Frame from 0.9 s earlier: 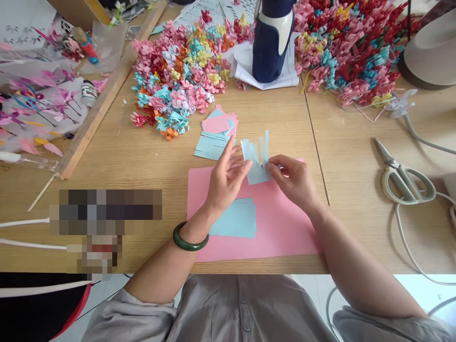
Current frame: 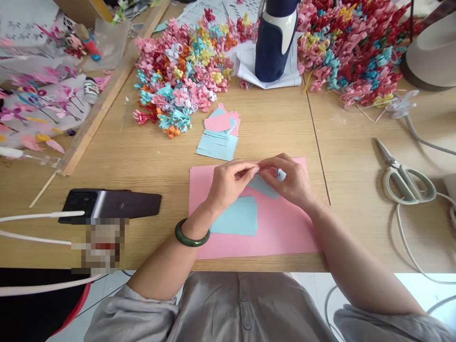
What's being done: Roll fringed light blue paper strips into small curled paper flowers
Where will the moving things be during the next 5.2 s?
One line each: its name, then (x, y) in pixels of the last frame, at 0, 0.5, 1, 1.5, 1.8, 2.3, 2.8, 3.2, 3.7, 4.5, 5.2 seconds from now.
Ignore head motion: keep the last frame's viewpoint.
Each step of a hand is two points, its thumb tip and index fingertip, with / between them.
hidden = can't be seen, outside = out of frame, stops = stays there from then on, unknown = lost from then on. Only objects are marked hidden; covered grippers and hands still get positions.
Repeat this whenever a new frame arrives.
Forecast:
left hand: (258, 169)/(261, 169) (256, 162)/(256, 164) (259, 168)/(260, 170) (260, 167)/(258, 171) (257, 163)/(260, 168) (254, 171)/(255, 174) (257, 165)/(264, 165) (260, 170)/(262, 171) (256, 162)/(261, 168) (260, 170)/(256, 174) (264, 177)/(250, 179)
right hand: (262, 173)/(258, 168) (261, 169)/(262, 172) (258, 167)/(263, 174) (258, 169)/(262, 175) (263, 169)/(263, 173) (261, 172)/(262, 177) (267, 169)/(265, 173) (264, 171)/(264, 176) (264, 171)/(263, 174) (263, 172)/(259, 173) (253, 178)/(257, 181)

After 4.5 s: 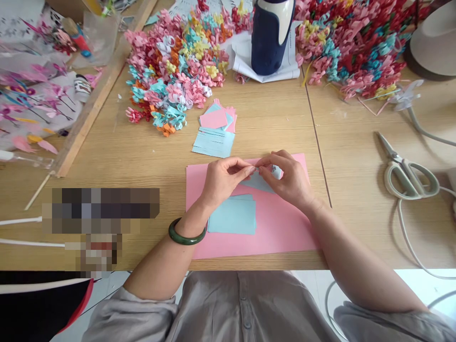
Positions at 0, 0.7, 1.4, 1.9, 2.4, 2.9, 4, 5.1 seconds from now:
fringed light blue paper strip: (261, 181) (258, 184) (261, 184) (259, 186) (260, 186) (260, 184) (257, 184) (251, 182)
left hand: (258, 167)/(253, 171) (261, 174)/(248, 176) (257, 166)/(261, 168) (251, 167)/(255, 167) (254, 173)/(252, 172) (260, 176)/(255, 170) (255, 163)/(256, 167) (254, 179)/(256, 181)
right hand: (260, 169)/(257, 171) (250, 176)/(254, 178) (260, 164)/(263, 173) (257, 168)/(255, 170) (263, 173)/(253, 175) (257, 172)/(256, 177) (262, 158)/(256, 161) (261, 178)/(258, 189)

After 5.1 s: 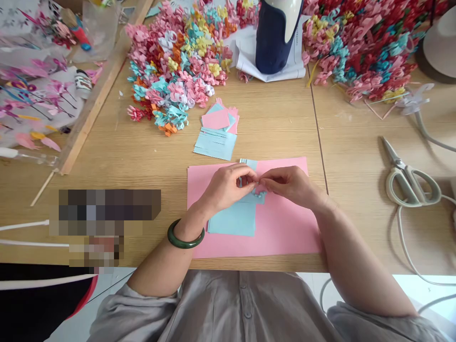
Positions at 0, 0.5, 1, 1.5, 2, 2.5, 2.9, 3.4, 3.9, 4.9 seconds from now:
fringed light blue paper strip: (252, 185) (253, 184) (252, 178) (253, 179) (252, 177) (253, 180) (252, 177) (252, 176) (252, 179) (255, 176)
left hand: (255, 182)/(256, 185) (253, 180)/(256, 182) (255, 173)/(259, 175) (256, 174)/(258, 177) (256, 173)/(256, 177) (257, 173)/(263, 171) (256, 173)/(259, 174) (257, 172)/(260, 174) (255, 173)/(262, 170) (260, 169)/(256, 178)
right hand: (262, 182)/(258, 192) (255, 179)/(259, 189) (259, 174)/(260, 182) (260, 173)/(261, 187) (258, 173)/(258, 184) (258, 168)/(264, 184) (260, 171)/(263, 188) (262, 175)/(260, 185) (258, 172)/(257, 180) (262, 172)/(257, 176)

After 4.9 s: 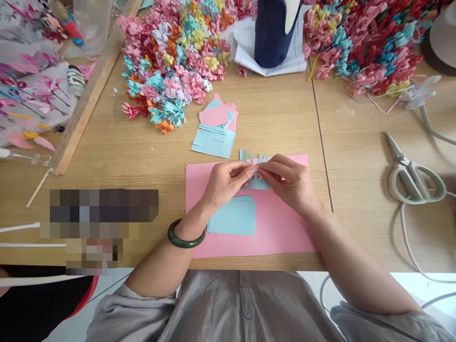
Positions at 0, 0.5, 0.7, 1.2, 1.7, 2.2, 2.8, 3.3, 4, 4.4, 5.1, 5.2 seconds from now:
fringed light blue paper strip: (254, 174) (255, 169) (258, 169) (258, 167) (254, 163) (249, 163) (247, 164) (252, 166) (258, 185) (260, 189) (260, 184) (260, 184)
left hand: (260, 167)/(256, 176) (256, 167)/(258, 165) (256, 169)/(258, 165) (255, 167)/(261, 160) (242, 153)/(232, 134) (257, 166)/(251, 145) (255, 165)/(246, 145) (266, 173)/(243, 138) (247, 157)/(253, 155) (254, 165)/(250, 174) (251, 167)/(254, 170) (251, 167)/(254, 170)
right hand: (262, 170)/(256, 174) (265, 160)/(260, 167) (263, 159)/(261, 171) (259, 166)/(260, 174) (262, 165)/(264, 169) (257, 170)/(261, 175) (264, 161)/(258, 159) (266, 159)/(259, 173) (267, 179)/(270, 189) (258, 176)/(258, 179) (259, 171)/(260, 174) (256, 172)/(259, 175)

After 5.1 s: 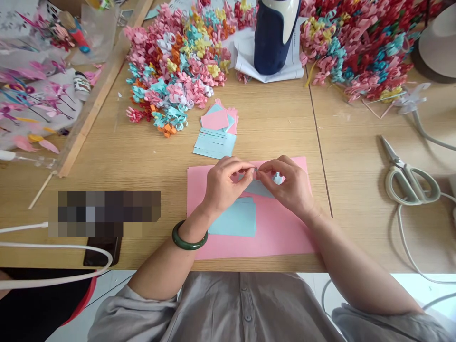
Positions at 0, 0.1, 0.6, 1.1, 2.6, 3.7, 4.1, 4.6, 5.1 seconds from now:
left hand: (252, 169)/(255, 172) (251, 169)/(254, 172) (255, 169)/(257, 179) (257, 168)/(258, 172) (259, 171)/(259, 174) (256, 172)/(255, 174) (259, 179)/(247, 179) (259, 183)/(249, 182) (259, 173)/(263, 175)
right hand: (259, 173)/(260, 176) (256, 174)/(259, 177) (258, 170)/(262, 180) (259, 170)/(262, 177) (261, 172)/(262, 177) (258, 173)/(257, 175) (263, 177)/(253, 179) (251, 180)/(255, 185) (259, 168)/(260, 177)

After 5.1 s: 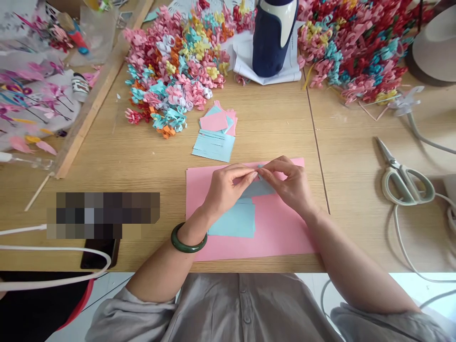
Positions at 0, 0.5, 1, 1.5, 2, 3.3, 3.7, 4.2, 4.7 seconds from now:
fringed light blue paper strip: (257, 185) (255, 184) (252, 184) (254, 185) (255, 184) (248, 176) stops
left hand: (258, 174)/(262, 176) (251, 169)/(254, 170) (250, 171)/(251, 172) (252, 176)/(255, 176) (256, 177)/(256, 160) (256, 173)/(256, 172) (256, 173)/(260, 174) (255, 167)/(255, 173) (256, 171)/(255, 176)

